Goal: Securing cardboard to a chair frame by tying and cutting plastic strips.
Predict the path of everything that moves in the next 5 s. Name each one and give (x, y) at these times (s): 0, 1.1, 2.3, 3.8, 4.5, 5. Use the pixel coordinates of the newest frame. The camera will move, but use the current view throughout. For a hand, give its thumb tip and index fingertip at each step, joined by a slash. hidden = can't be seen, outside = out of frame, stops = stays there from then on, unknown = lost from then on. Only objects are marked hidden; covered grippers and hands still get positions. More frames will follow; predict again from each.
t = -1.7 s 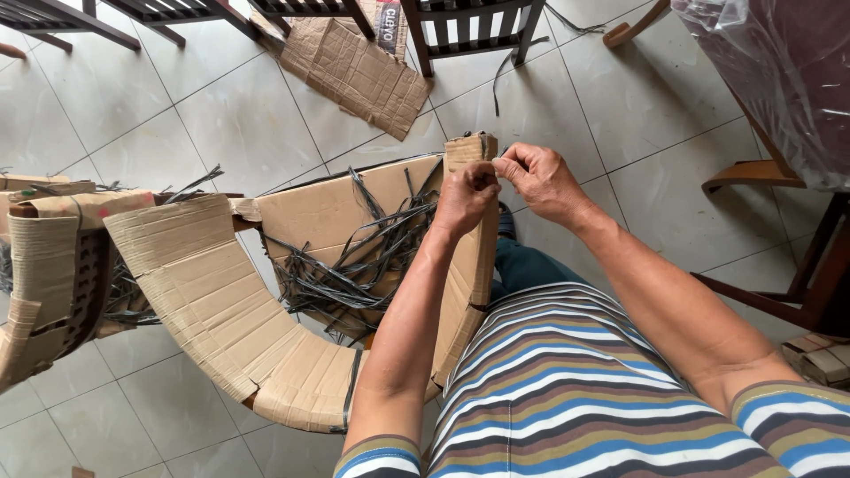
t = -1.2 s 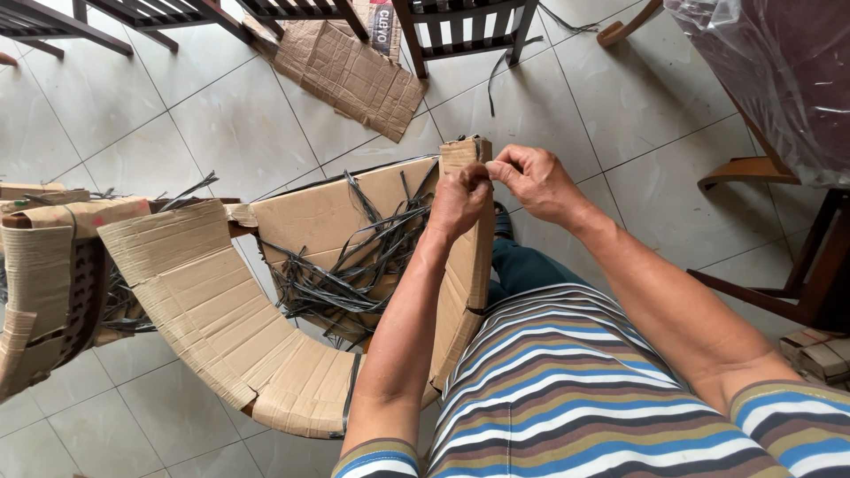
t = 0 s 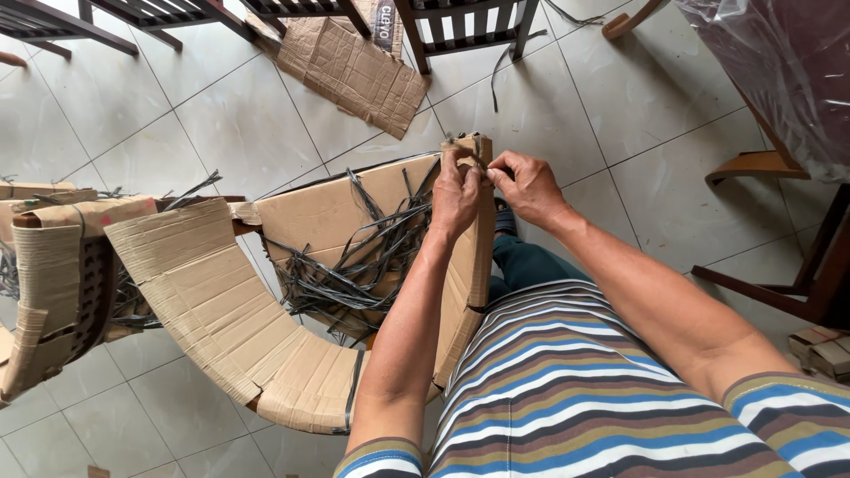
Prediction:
left hand: (477, 170)/(473, 155) (473, 182)/(471, 154) (464, 197)/(461, 196) (487, 311)/(454, 278) (369, 247)/(361, 227) (361, 242)/(364, 239)
right hand: (490, 170)/(488, 170) (487, 182)/(481, 180) (502, 168)/(510, 176) (439, 241)/(447, 240) (439, 243)/(450, 241) (436, 239)/(444, 239)

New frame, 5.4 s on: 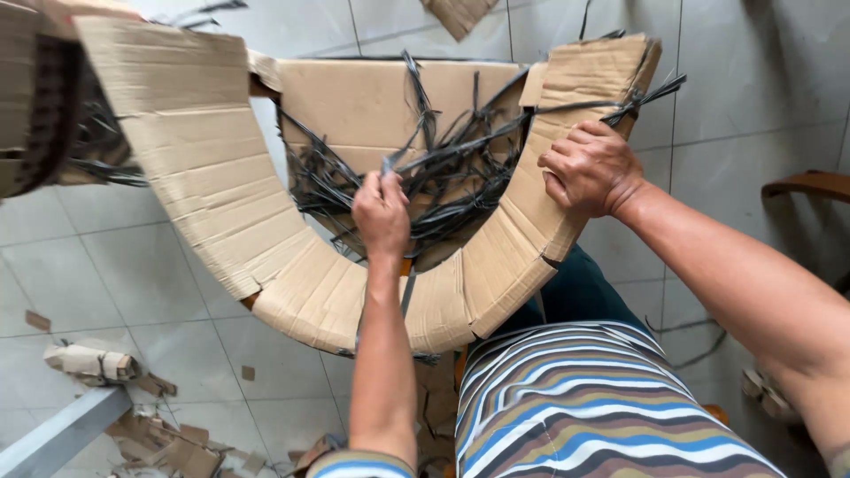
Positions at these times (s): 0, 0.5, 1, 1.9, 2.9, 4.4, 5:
black plastic strip: (432, 151) (499, 214) (580, 212) (557, 260) (507, 211) (496, 202) (563, 244)
left hand: (388, 171)/(399, 186) (490, 251)/(490, 258) (409, 253)/(410, 279) (563, 261)/(555, 274) (513, 201)/(513, 199) (486, 193)/(490, 194) (492, 216)/(497, 216)
right hand: (540, 170)/(557, 168) (512, 185)/(480, 187) (776, 128)/(750, 151) (573, 273)/(558, 268) (558, 241)/(555, 242) (546, 255)/(538, 259) (583, 252)/(569, 258)

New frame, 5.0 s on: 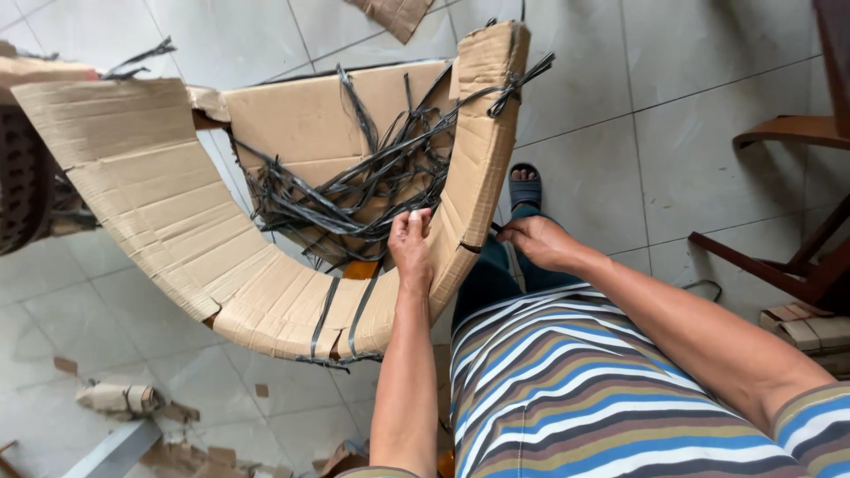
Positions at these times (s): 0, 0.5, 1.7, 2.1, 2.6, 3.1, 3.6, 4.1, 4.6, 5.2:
black plastic strip: (489, 227) (490, 237) (482, 231) (480, 229) (465, 225) (473, 231) (470, 226) (489, 236) (477, 225) (481, 224)
left hand: (417, 209)/(422, 209) (375, 217)/(385, 222) (488, 231)/(482, 244) (476, 218)/(469, 234) (461, 198)/(467, 213) (482, 248)/(468, 234) (449, 234)/(447, 242) (483, 219)/(487, 231) (488, 230)/(487, 225) (485, 222)/(483, 224)
right hand: (504, 232)/(496, 239) (512, 239)/(504, 245) (494, 227)/(487, 216) (495, 223)/(491, 215) (466, 237)/(472, 236) (482, 231)/(478, 232) (509, 223)/(506, 230) (529, 228)/(528, 239) (501, 215)/(488, 207) (496, 223)/(494, 228)

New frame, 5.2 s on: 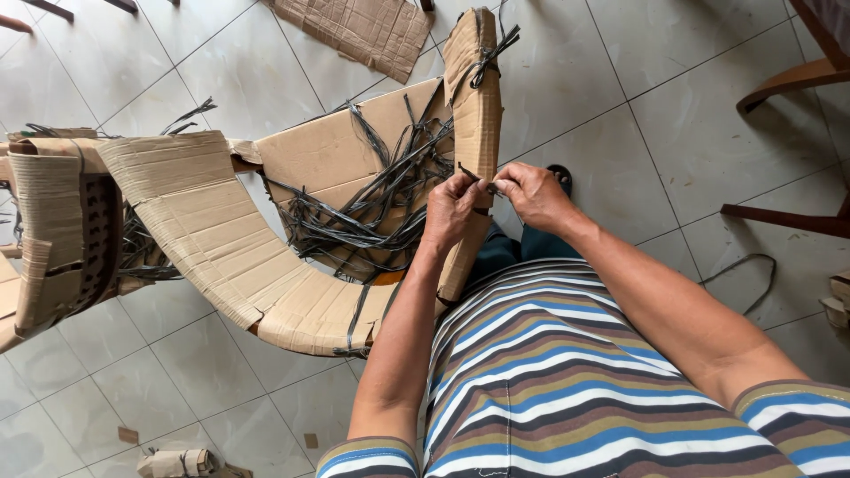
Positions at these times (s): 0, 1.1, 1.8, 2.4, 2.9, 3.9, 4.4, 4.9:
left hand: (487, 183)/(486, 187) (481, 179)/(481, 185) (480, 178)/(483, 186) (479, 194)/(464, 170) (475, 191)/(471, 181) (479, 194)/(476, 195) (459, 209)/(453, 201) (468, 267)/(447, 247)
right hand: (496, 180)/(496, 186) (495, 182)/(492, 194) (476, 187)/(477, 176) (483, 180)/(479, 177) (483, 186)/(484, 185) (485, 189)/(481, 188) (564, 179)/(565, 177) (613, 268)/(614, 270)

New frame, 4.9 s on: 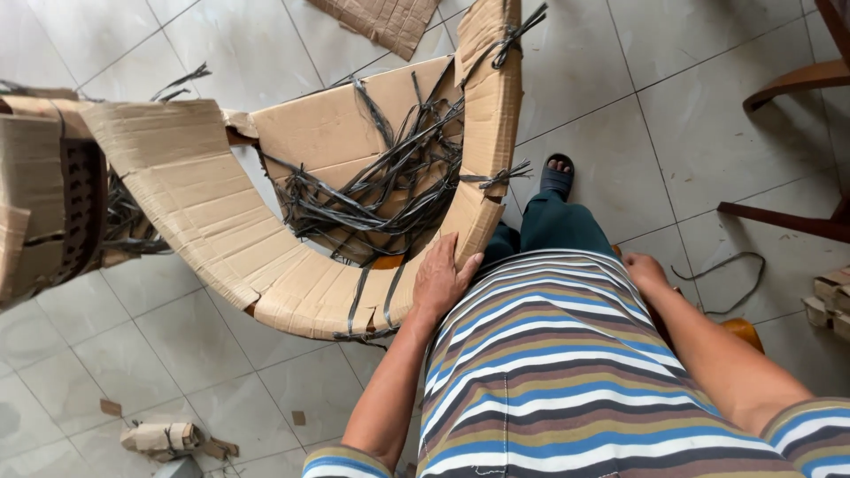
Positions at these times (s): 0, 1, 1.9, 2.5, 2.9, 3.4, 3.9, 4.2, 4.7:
black plastic strip: hidden hidden (405, 146) (382, 161) (336, 170) (427, 258) (429, 266) (449, 251) (470, 231)
left hand: (479, 257)/(457, 235) (427, 259)/(417, 259) (406, 262)/(397, 261) (414, 267)/(402, 262) (425, 266)/(413, 262) (417, 243)/(428, 231) (320, 243)/(340, 249) (307, 248)/(327, 255) (293, 258)/(310, 257)
right hand: (617, 263)/(617, 265) (478, 128)/(471, 129) (416, 146)/(416, 146) (389, 154)/(386, 154) (359, 165)/(343, 155) (430, 270)/(415, 256) (500, 245)/(503, 255) (559, 212)/(571, 232) (679, 148)/(659, 182)

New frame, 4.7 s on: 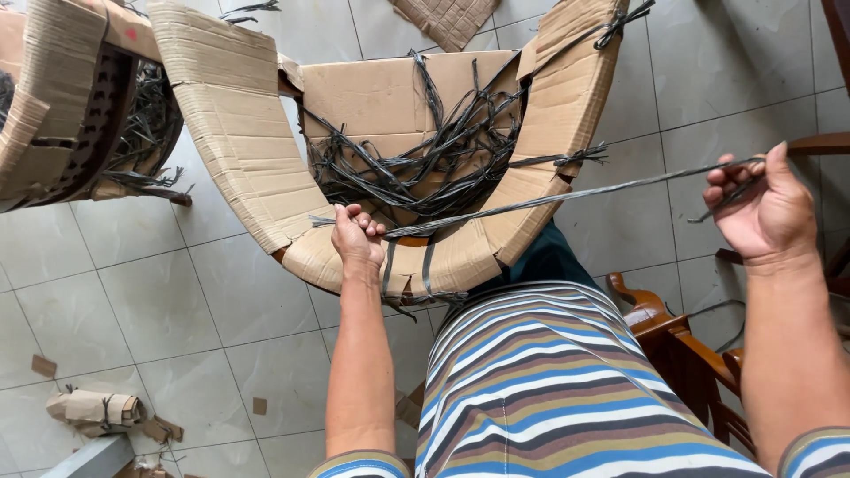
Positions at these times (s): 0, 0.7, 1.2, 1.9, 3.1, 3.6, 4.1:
black plastic strip: (545, 200) (605, 132) (582, 158) (588, 197) (506, 233) (518, 263) (600, 152)
left hand: (338, 206)/(357, 209) (448, 194)/(448, 186) (555, 230)/(557, 241) (559, 176)/(559, 197) (518, 121)/(515, 127) (520, 123)/(524, 139) (502, 82)/(511, 87)
right hand: (782, 143)/(754, 175) (695, 149)/(685, 152) (586, 197)/(596, 191) (641, 214)/(622, 212) (569, 147)/(561, 155) (560, 164)/(553, 173) (581, 132)/(579, 141)

